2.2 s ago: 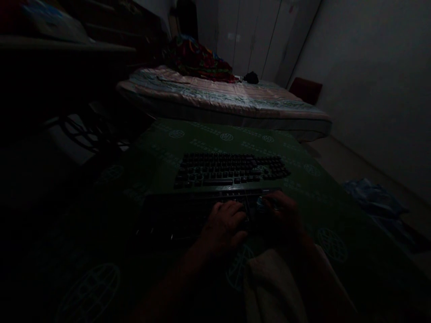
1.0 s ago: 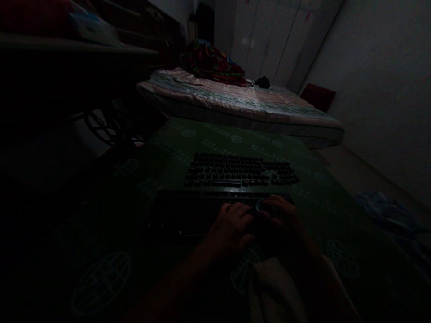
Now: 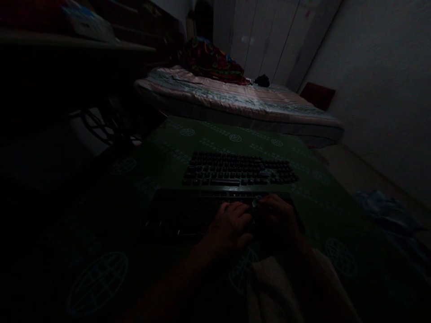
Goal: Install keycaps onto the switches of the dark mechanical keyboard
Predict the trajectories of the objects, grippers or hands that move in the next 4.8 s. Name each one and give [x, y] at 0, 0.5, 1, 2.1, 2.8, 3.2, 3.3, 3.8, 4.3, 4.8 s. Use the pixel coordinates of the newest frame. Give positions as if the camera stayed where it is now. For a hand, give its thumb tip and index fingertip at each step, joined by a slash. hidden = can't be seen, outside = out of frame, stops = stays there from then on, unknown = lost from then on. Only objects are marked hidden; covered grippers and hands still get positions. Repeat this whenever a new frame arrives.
small blue cleaning brush: [257, 205] [257, 209] [259, 205] [264, 204] [268, 204] [268, 205] [270, 207] [268, 206] [259, 210] [266, 209]
right hand: [260, 207]/[259, 209] [259, 209]/[258, 212] [264, 206]/[261, 208] [269, 204]/[267, 204] [272, 205]/[271, 205] [271, 206]/[270, 206] [272, 206]/[271, 207] [272, 205]/[271, 206] [263, 210]/[261, 210] [269, 210]/[267, 210]

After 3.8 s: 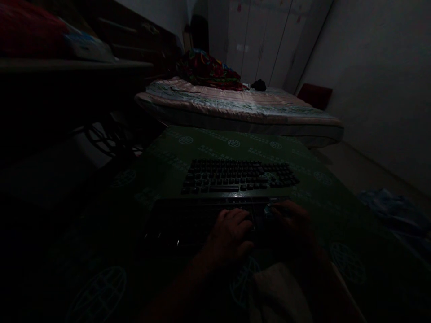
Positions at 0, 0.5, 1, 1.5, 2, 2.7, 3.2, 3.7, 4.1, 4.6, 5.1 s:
small blue cleaning brush: [269, 212] [259, 216] [266, 215] [274, 215] [279, 223] [279, 225] [280, 228] [280, 225] [283, 226] stops
right hand: [272, 211]/[271, 212] [263, 216]/[261, 216] [270, 216]/[268, 216] [277, 215]/[276, 215] [281, 219]/[281, 219] [283, 222]/[282, 223] [283, 224]/[282, 226] [283, 222]/[283, 222] [287, 221]/[287, 221] stops

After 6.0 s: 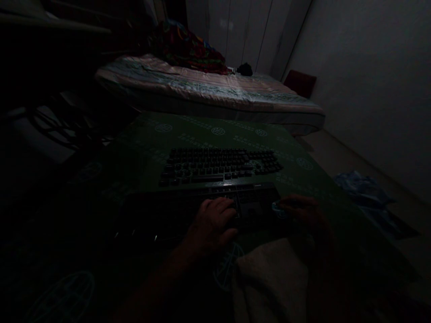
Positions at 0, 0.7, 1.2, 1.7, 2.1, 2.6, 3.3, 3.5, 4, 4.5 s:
small blue cleaning brush: [277, 208] [281, 207] [281, 201] [283, 209] [284, 215] [284, 211] [285, 214] [275, 216] [271, 217] [279, 214]
right hand: [279, 205]/[278, 205] [282, 204]/[282, 204] [283, 199]/[283, 198] [284, 203]/[284, 204] [286, 206]/[285, 208] [288, 204]/[288, 205] [285, 210]/[285, 209] [280, 212]/[279, 211] [276, 213]/[275, 214] [277, 213]/[275, 212]

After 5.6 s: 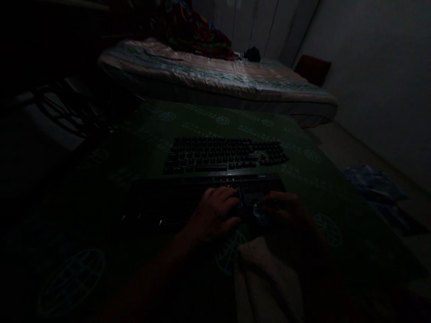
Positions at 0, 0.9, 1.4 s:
small blue cleaning brush: [259, 211] [249, 210] [248, 205]
right hand: [260, 207]/[258, 208] [254, 206]/[253, 206] [253, 206]/[249, 205]

